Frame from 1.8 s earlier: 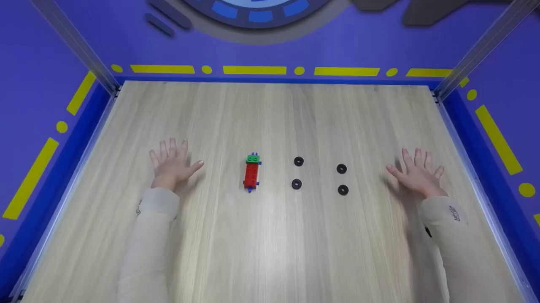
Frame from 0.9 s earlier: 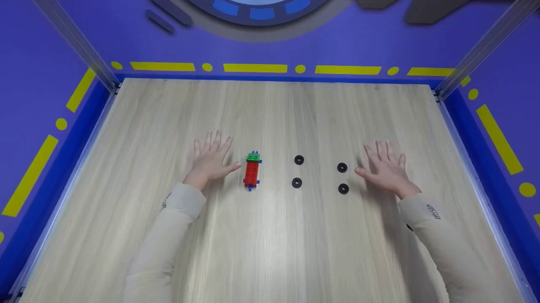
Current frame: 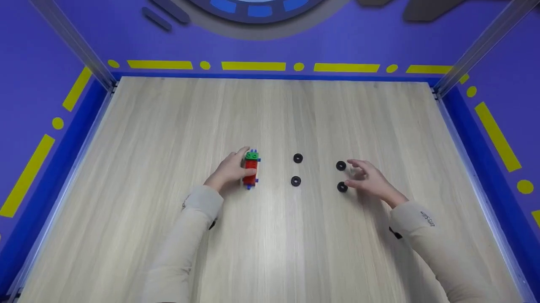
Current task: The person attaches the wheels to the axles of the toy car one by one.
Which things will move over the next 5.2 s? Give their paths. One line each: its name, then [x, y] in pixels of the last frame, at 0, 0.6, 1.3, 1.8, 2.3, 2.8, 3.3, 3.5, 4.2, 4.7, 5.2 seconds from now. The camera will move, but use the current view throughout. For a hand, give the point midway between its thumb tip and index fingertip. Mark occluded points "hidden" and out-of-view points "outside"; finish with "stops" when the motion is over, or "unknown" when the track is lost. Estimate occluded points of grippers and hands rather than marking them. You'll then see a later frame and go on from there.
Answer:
red, green and blue toy car: [251, 168] [251, 168] [252, 169] [252, 169] [252, 169] [252, 169] [251, 168] [247, 168] [252, 171] [254, 173] [262, 173]
black toy wheel: [342, 187] [342, 187] [342, 185] [342, 185] [342, 185] [342, 185] [342, 185] [343, 185] [340, 181] [333, 176] [321, 173]
right hand: [349, 174] [344, 187] [344, 189] [343, 189] [342, 189] [342, 189] [342, 189] [342, 190] [340, 185] [333, 180] [323, 177]

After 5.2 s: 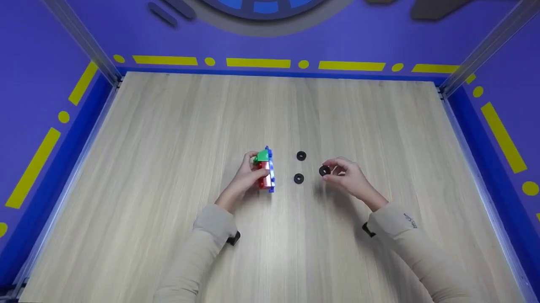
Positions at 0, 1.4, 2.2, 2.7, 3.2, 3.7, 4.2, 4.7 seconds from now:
red, green and blue toy car: [265, 169] [278, 173] [280, 174] [280, 173] [280, 173] [280, 171] [279, 169] [278, 167]
black toy wheel: [325, 171] [296, 184] [290, 185] [290, 184] [290, 184] [292, 182] [292, 179] [290, 177]
left hand: [267, 164] [282, 167] [284, 168] [283, 167] [284, 167] [282, 165] stops
right hand: [326, 175] [297, 188] [291, 189] [291, 190] [291, 191] [293, 187] [292, 185] [291, 182]

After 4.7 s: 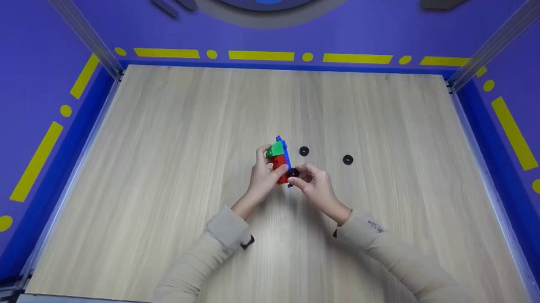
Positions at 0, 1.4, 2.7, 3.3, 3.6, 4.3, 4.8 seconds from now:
red, green and blue toy car: [280, 162] [281, 167] [282, 170] [281, 172] [282, 173] [281, 176] [274, 175]
black toy wheel: [293, 173] [291, 179] [291, 184] [290, 185] [289, 186] [289, 187] [283, 185]
left hand: [282, 158] [283, 162] [285, 165] [285, 165] [285, 167] [283, 170] [277, 168]
right hand: [293, 178] [292, 186] [291, 190] [290, 190] [291, 191] [290, 192] [294, 187]

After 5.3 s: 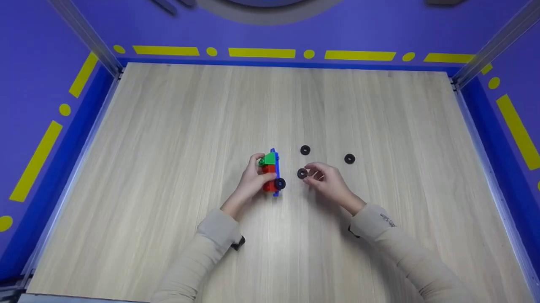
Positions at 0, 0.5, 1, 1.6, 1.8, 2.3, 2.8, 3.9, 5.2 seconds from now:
right hand: [307, 178] [313, 174] [311, 171] [304, 175] [303, 176] [302, 177] [302, 177] [307, 175] [301, 169]

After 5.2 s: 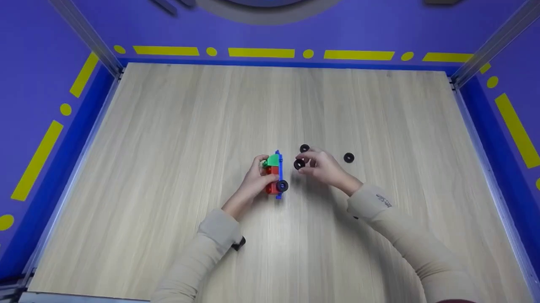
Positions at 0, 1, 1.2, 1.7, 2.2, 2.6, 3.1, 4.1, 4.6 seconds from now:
black toy wheel: [300, 164] [289, 159] stops
right hand: [300, 168] [290, 164] stops

